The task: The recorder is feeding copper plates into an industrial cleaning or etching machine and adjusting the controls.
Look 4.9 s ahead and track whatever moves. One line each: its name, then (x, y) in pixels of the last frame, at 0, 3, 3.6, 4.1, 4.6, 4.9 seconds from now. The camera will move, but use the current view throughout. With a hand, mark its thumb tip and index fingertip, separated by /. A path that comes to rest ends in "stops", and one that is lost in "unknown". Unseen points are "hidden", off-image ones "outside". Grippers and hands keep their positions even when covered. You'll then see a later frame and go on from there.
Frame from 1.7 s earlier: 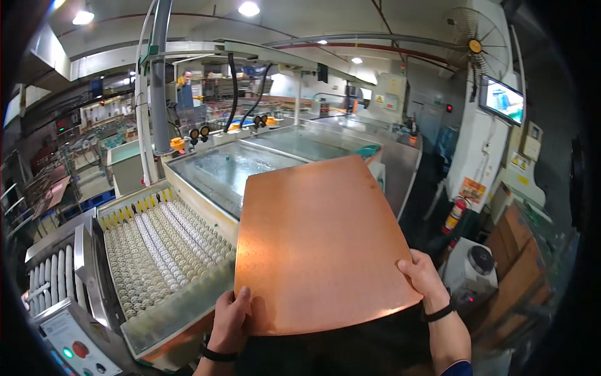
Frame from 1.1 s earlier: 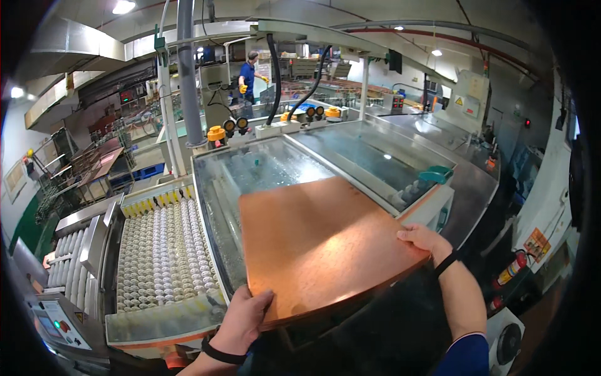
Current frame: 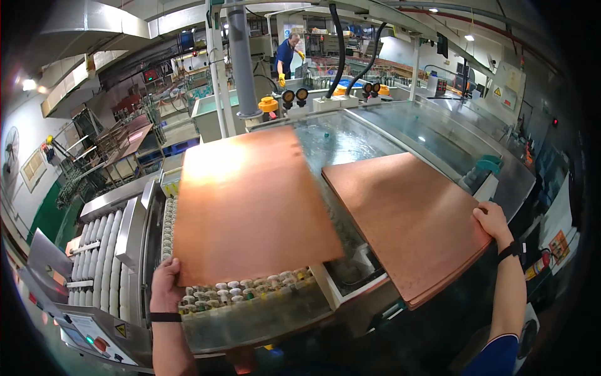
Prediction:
stack of copper plates: (408, 221) (423, 220) (436, 225) (405, 219) stops
copper plate: (249, 207) hidden (280, 214) stops
copper plate: hidden (409, 210) (376, 224) (213, 226) (222, 239) (231, 238)
left hand: (176, 258)/(183, 253) (316, 291)/(320, 262) (299, 268)/(305, 254) (163, 281)/(165, 275) (173, 284)/(174, 284) (217, 270)/(209, 259)

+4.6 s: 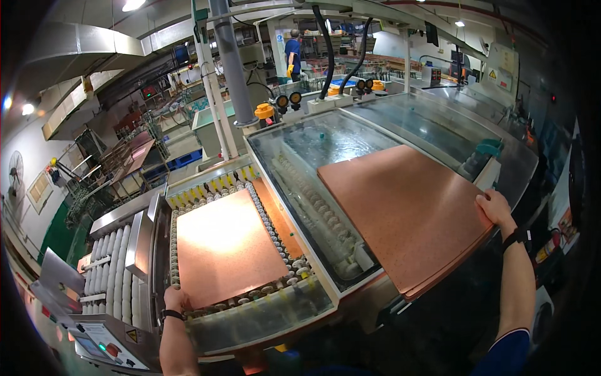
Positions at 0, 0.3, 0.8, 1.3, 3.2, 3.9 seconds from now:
stack of copper plates: (406, 212) (407, 214) (413, 216) (406, 223) (404, 208) (419, 213)
copper plate: (227, 246) (261, 237) stops
copper plate: hidden hidden hidden (411, 215) (393, 203) (383, 228)
left hand: (182, 292)/(184, 293) (222, 276)/(214, 265) (388, 301)/(399, 277) (347, 285)/(348, 284) (297, 297)/(294, 276) (316, 299)/(317, 280)
right hand: (481, 197)/(485, 197) (481, 198)/(486, 198) (478, 193)/(483, 197) (478, 196)/(483, 202) (465, 207)/(467, 213) (473, 198)/(478, 195)

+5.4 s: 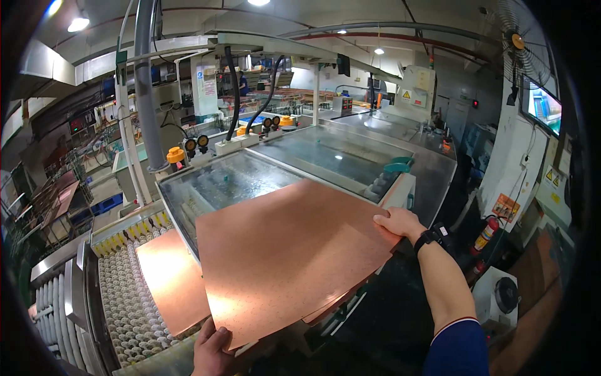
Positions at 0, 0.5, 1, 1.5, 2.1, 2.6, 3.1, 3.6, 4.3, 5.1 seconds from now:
stack of copper plates: (315, 246) (315, 245) (320, 244) (324, 245) (348, 247) (314, 241) (312, 242) (312, 244) (307, 249) (307, 250)
copper plate: (286, 258) (282, 256) (260, 266) (259, 263) (236, 261) (134, 275) (139, 291) (143, 285) (178, 278) (178, 278)
left hand: (230, 337)/(232, 328) (226, 334)/(224, 320) (219, 327)/(225, 314) (217, 327)/(218, 310) (182, 316)/(183, 308) (105, 329)/(104, 322) (115, 330)/(115, 327) (158, 331)/(144, 325) (284, 316)/(287, 302) (232, 334)/(242, 323)

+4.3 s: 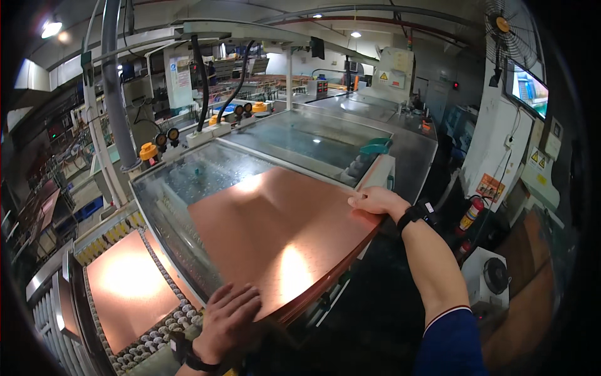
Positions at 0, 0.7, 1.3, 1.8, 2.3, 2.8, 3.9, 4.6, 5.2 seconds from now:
stack of copper plates: (282, 240) (284, 240) (283, 241) (283, 241) (283, 242) (283, 235) (295, 242) (293, 240) (311, 233)
copper plate: hidden (262, 249) (260, 251) (259, 249) (259, 252) (256, 239) (251, 245) (243, 246) (236, 247)
left hand: (259, 315)/(260, 301) (209, 336)/(218, 324) (197, 344)/(177, 318) (206, 346)/(202, 330) (200, 341)/(192, 328) (190, 333)/(184, 339) (189, 324)/(183, 318) (179, 321)/(179, 315) (197, 320)/(196, 307)

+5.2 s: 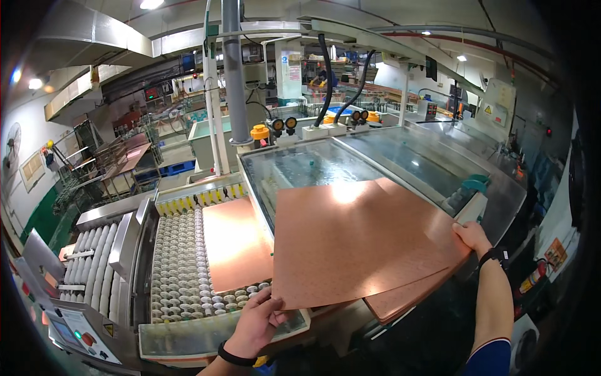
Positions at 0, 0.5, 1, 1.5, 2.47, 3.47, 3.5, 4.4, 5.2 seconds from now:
stack of copper plates: (408, 249) (387, 258) (385, 258) (370, 247) (393, 244) (521, 147) stops
copper plate: (349, 243) (363, 242) (359, 242) (226, 241) (196, 262) (261, 260) (261, 260) hidden hidden
left hand: (281, 300)/(285, 288) (270, 291)/(268, 293) (267, 287)/(267, 285) (151, 282)/(154, 281) (215, 311)/(201, 286) (301, 336)/(295, 331) (327, 344)/(322, 341) (498, 214)/(498, 214) (518, 182)/(516, 178)
right hand: (456, 226)/(462, 232) (451, 227)/(457, 232) (450, 225)/(457, 232) (448, 228)/(454, 233) (459, 225)/(465, 231) (480, 234)/(482, 223) (485, 238)/(486, 227) (529, 167)/(529, 169) (521, 157)/(523, 162)

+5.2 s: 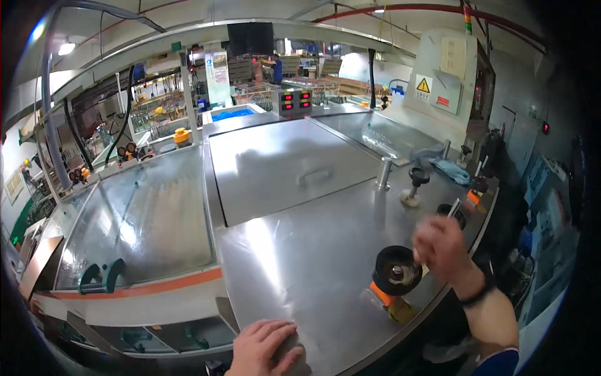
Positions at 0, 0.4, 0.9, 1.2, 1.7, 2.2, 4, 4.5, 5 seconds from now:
left hand: (299, 344)/(294, 324) (295, 344)/(291, 326) (293, 350)/(291, 333) (297, 346)/(295, 330) (291, 348)/(287, 333) (283, 348)/(283, 336) (313, 337)/(291, 338) (322, 333)/(298, 334) (310, 333)/(289, 333)
right hand: (419, 230)/(424, 248) (371, 234)/(388, 240) (408, 234)/(418, 245) (414, 238)/(421, 249) (382, 277)/(397, 285) (454, 221)/(448, 203) (477, 161)/(478, 166) (477, 174)/(477, 177) (472, 162)/(474, 169)

